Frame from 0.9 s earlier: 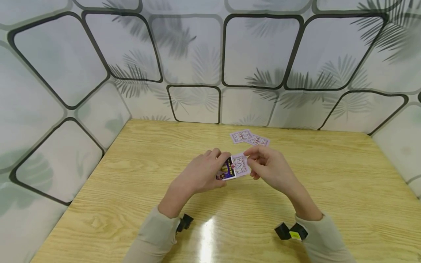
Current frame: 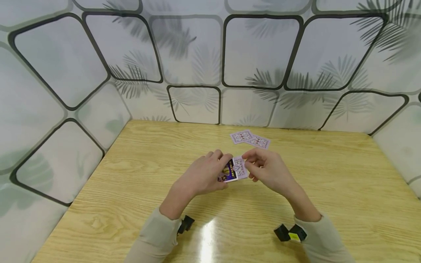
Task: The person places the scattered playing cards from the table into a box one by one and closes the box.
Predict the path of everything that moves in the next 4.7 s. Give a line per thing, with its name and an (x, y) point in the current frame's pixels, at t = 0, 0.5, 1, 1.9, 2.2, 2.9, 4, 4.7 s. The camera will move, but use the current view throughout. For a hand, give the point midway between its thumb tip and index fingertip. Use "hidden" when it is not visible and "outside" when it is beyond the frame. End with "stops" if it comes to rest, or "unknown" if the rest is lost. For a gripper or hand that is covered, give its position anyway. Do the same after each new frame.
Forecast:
pink-backed playing card: (259, 142) (259, 142) (259, 142) (259, 142) (259, 142) (263, 146) (273, 160) (274, 160)
left hand: (230, 172) (231, 172) (233, 174) (227, 170) (224, 168) stops
right hand: (244, 163) (242, 163) (237, 165) (244, 157) (260, 151) (267, 154) (280, 163) (280, 161)

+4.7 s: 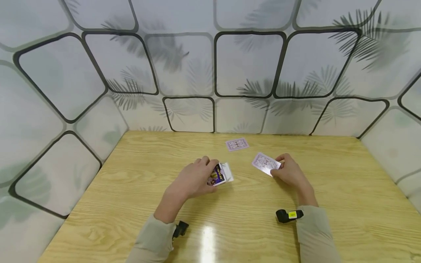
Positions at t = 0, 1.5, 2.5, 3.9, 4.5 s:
pink-backed playing card: (267, 164) (250, 156) (238, 164) (236, 166) (235, 167)
right hand: (273, 166) (261, 151) (249, 159) (246, 161) (244, 162)

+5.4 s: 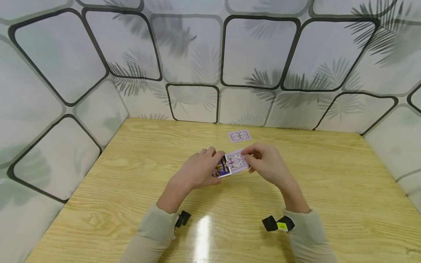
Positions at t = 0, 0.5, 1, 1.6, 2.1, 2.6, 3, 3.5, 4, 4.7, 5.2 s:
pink-backed playing card: (240, 136) (240, 136) (240, 136) (240, 136) (240, 136) (240, 136) (240, 136) (239, 137) (245, 151) (252, 168) (255, 175)
right hand: (242, 156) (237, 160) (233, 158) (228, 159) (225, 162) (238, 147) (244, 152) (241, 144) (248, 158) (254, 168) (255, 175)

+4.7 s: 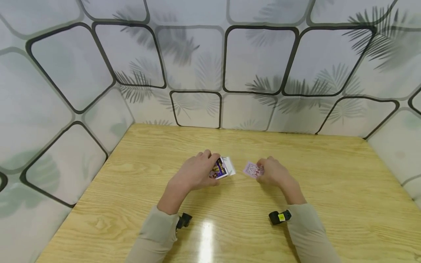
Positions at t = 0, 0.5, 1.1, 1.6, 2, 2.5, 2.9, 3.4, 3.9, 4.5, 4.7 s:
pink-backed playing card: (255, 172) (258, 178) (257, 168) (253, 158) (251, 163) (249, 166) (249, 166) (248, 170) (248, 173) (245, 169) (245, 167)
left hand: (219, 170) (220, 170) (221, 170) (222, 171) (224, 171) (225, 171) stops
right hand: (257, 171) (258, 178) (260, 168) (258, 161) (256, 161) (253, 163) (254, 164) (252, 167) stops

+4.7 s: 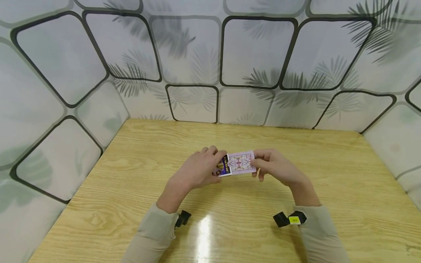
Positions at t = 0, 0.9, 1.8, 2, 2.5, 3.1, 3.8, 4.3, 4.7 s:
purple playing card box: (220, 166) (224, 167) (225, 169) (225, 169) (226, 169) (226, 155) (232, 156) stops
left hand: (224, 167) (227, 168) (229, 169) (229, 170) (229, 170) (228, 155) (228, 144) stops
right hand: (248, 163) (242, 167) (238, 169) (238, 169) (238, 166) (237, 150) (243, 146) stops

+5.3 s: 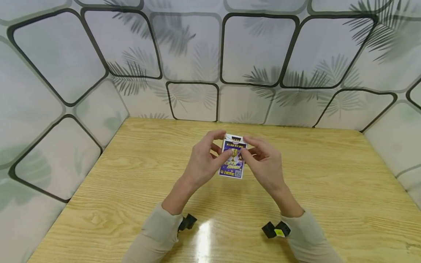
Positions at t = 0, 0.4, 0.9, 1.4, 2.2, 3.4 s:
purple playing card box: (233, 159) (231, 157) (231, 159) (228, 156) (233, 155) (242, 149)
left hand: (229, 143) (229, 143) (227, 146) (224, 141) (229, 155) (238, 151)
right hand: (242, 145) (242, 142) (240, 146) (233, 155) (237, 154) (243, 149)

